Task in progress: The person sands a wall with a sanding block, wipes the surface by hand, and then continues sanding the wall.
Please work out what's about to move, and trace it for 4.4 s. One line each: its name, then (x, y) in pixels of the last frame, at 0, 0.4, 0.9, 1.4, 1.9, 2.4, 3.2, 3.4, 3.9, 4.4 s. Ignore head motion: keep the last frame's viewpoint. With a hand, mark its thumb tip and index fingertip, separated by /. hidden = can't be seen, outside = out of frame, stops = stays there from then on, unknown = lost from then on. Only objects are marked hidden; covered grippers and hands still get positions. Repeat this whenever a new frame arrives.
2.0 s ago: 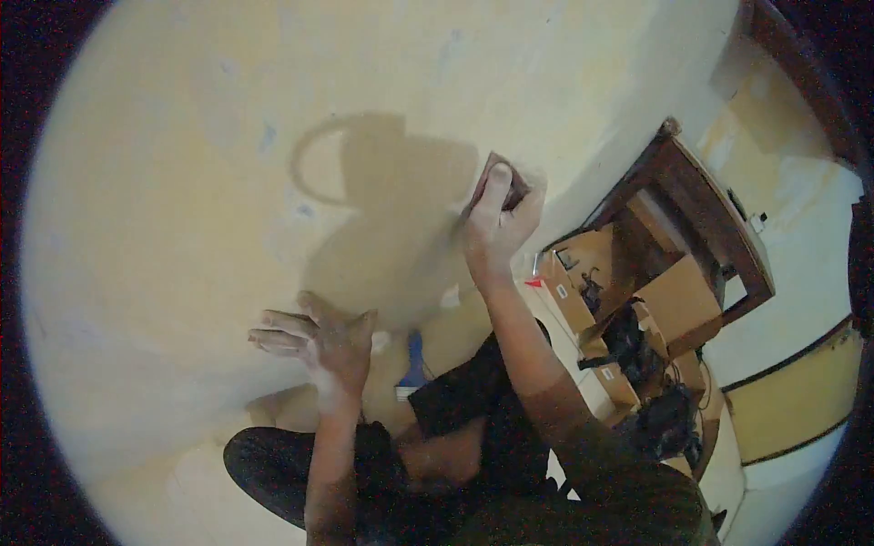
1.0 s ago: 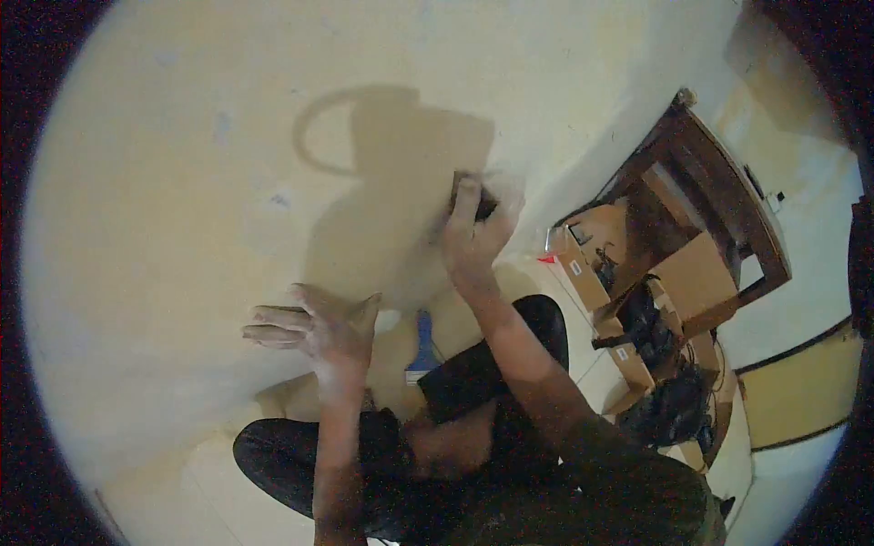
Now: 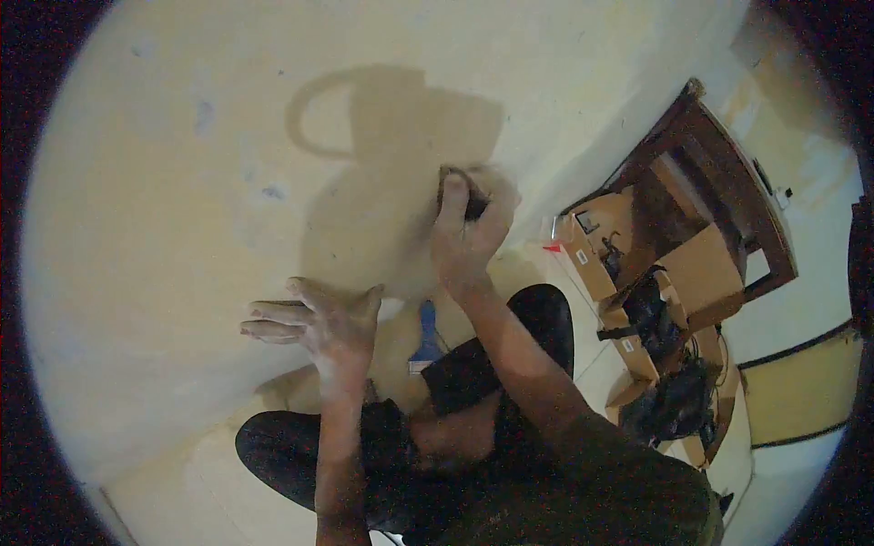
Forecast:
folded reddish-brown sandpaper block: (462, 192) (444, 241) (434, 242) (429, 254) (416, 251) (408, 250) (400, 270) (422, 235) (465, 200) (466, 201)
right hand: (448, 190)/(456, 189) (439, 227)/(447, 225) (437, 228)/(441, 226) (432, 235)/(439, 236) (420, 232)/(429, 230) (407, 232)/(413, 229) (401, 249)/(413, 244) (423, 221)/(429, 224) (465, 188)/(465, 202) (470, 184)/(476, 189)

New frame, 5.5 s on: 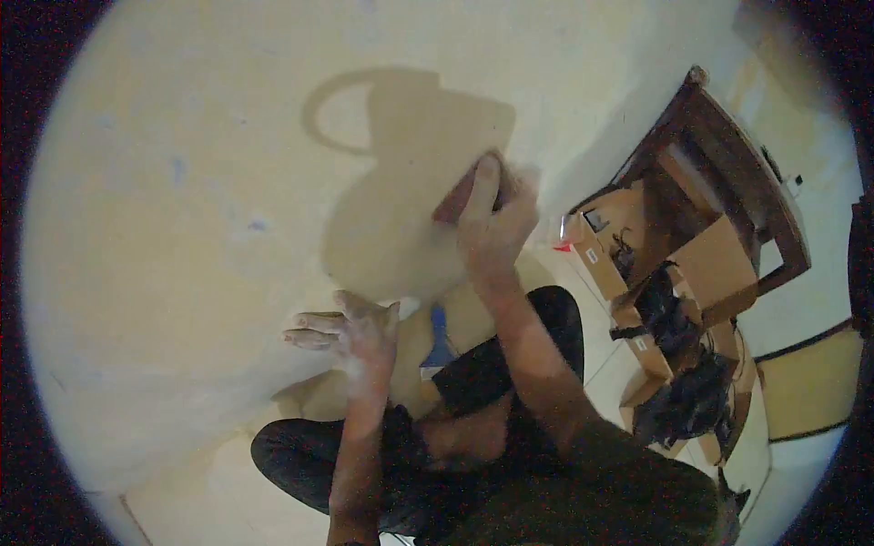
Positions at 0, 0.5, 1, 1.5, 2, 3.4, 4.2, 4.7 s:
folded reddish-brown sandpaper block: (474, 191) (477, 196) (522, 175) (529, 186) (556, 125) (498, 186) (457, 244) (451, 250)
right hand: (475, 174)/(480, 179) (484, 180)/(489, 183) (537, 152)/(533, 167) (539, 163)/(541, 168) (561, 105)/(565, 119) (501, 166)/(505, 161) (466, 217)/(475, 218) (457, 226)/(462, 227)

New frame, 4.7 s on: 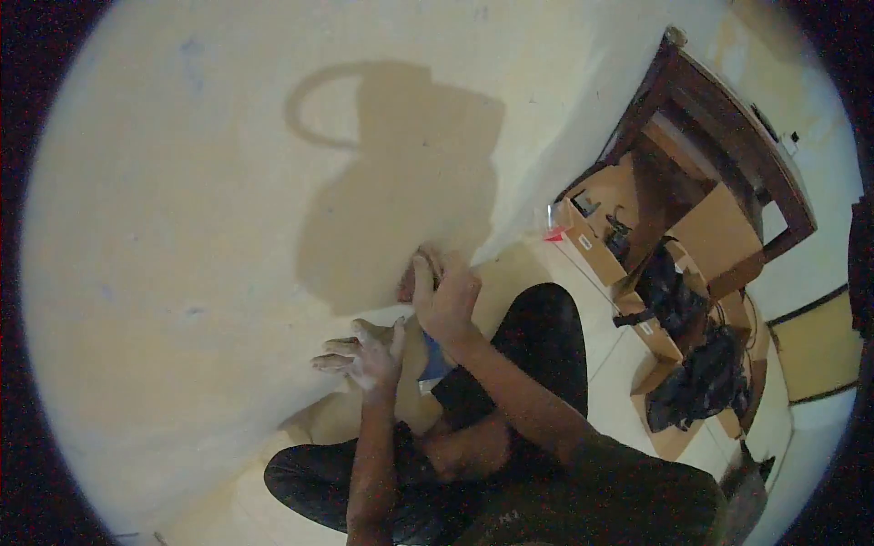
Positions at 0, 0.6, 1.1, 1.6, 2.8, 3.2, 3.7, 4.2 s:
folded reddish-brown sandpaper block: (421, 274) (426, 266) (432, 262) (409, 285) (448, 330) (438, 329) (430, 330) (428, 341)
left hand: (406, 326)/(349, 319) (402, 325)/(344, 316) (402, 325)/(347, 322) (406, 329)/(350, 322) (255, 283)/(97, 245) (416, 117)/outside (482, 195)/(523, 115) (490, 261)/(505, 208)
right hand: (423, 248)/(430, 247) (422, 241)/(426, 236) (433, 234)/(438, 234) (409, 254)/(413, 256) (445, 311)/(440, 311) (435, 316)/(432, 311) (428, 320)/(428, 317) (426, 330)/(427, 326)

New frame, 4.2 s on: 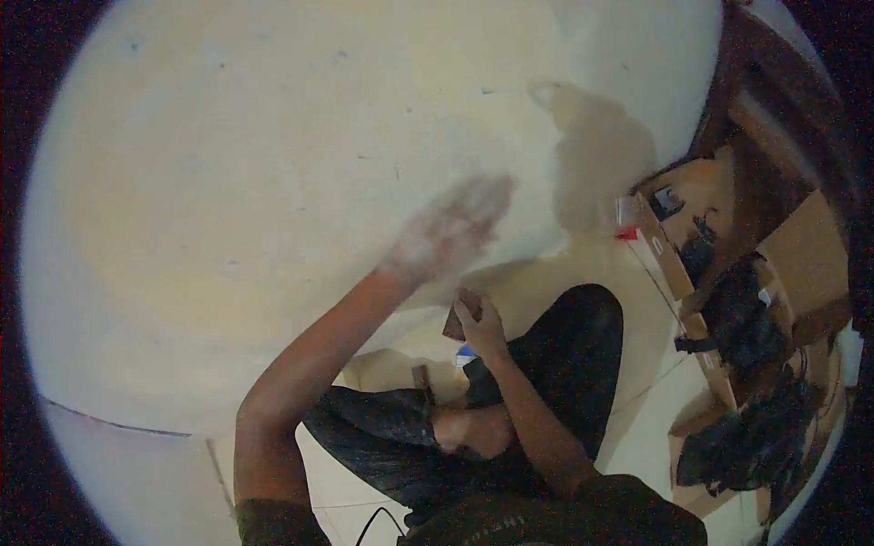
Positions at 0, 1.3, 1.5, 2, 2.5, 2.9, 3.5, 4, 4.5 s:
folded reddish-brown sandpaper block: (462, 314) (479, 229) (475, 174) (459, 173) (462, 159) (443, 129) (444, 190) (439, 203) (429, 233)
left hand: (485, 245)/(499, 197) (224, 234)/(156, 195) (230, 228)/(161, 191) (241, 230)/(169, 194) unknown
right hand: (457, 303)/(467, 301) (474, 218)/(493, 227) (468, 159)/(491, 177) (449, 157)/(470, 170) (456, 145)/(473, 148) (434, 118)/(453, 126) (437, 174)/(453, 182) (434, 185)/(455, 200) (428, 212)/(443, 225)

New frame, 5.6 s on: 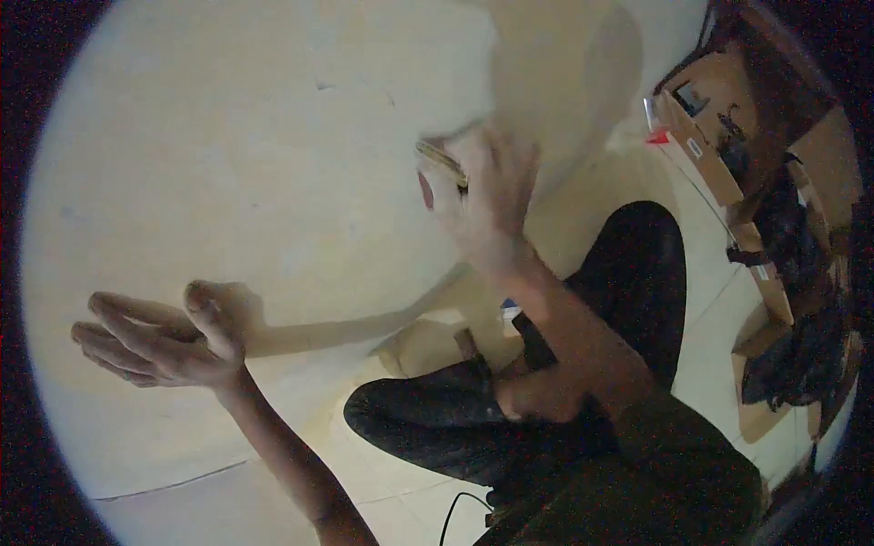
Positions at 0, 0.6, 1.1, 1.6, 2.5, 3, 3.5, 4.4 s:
folded reddish-brown sandpaper block: (442, 171) (437, 117) (418, 135) (411, 144) (397, 157) (407, 174) (409, 205) (457, 179)
left hand: (190, 281)/(98, 288) (198, 269)/(102, 279) (187, 276)/(97, 286) (187, 280)/(94, 301) (187, 276)/(98, 289) (183, 273)/(93, 288) (164, 283)/(80, 298) (183, 261)/(91, 269)
right hand: (430, 156)/(450, 144) (426, 116)/(444, 109) (405, 120)/(422, 110) (387, 143)/(428, 132) (398, 135)/(420, 143) (404, 149)/(426, 151) (397, 188)/(425, 183) (451, 152)/(467, 145)

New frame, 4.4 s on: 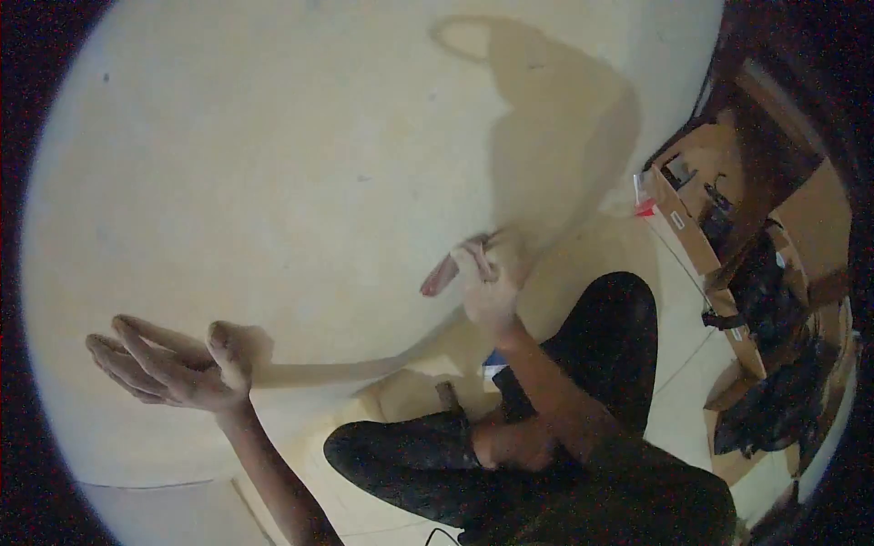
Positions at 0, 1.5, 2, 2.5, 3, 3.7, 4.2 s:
folded reddish-brown sandpaper block: (459, 263) (454, 208) (432, 216) (463, 214) (518, 252) (506, 312) (491, 315)
right hand: (455, 237)/(471, 233) (443, 181)/(477, 187) (425, 188)/(458, 202) (445, 186)/(488, 196) (522, 235)/(535, 241) (524, 276)/(520, 264) (486, 310)/(483, 288)

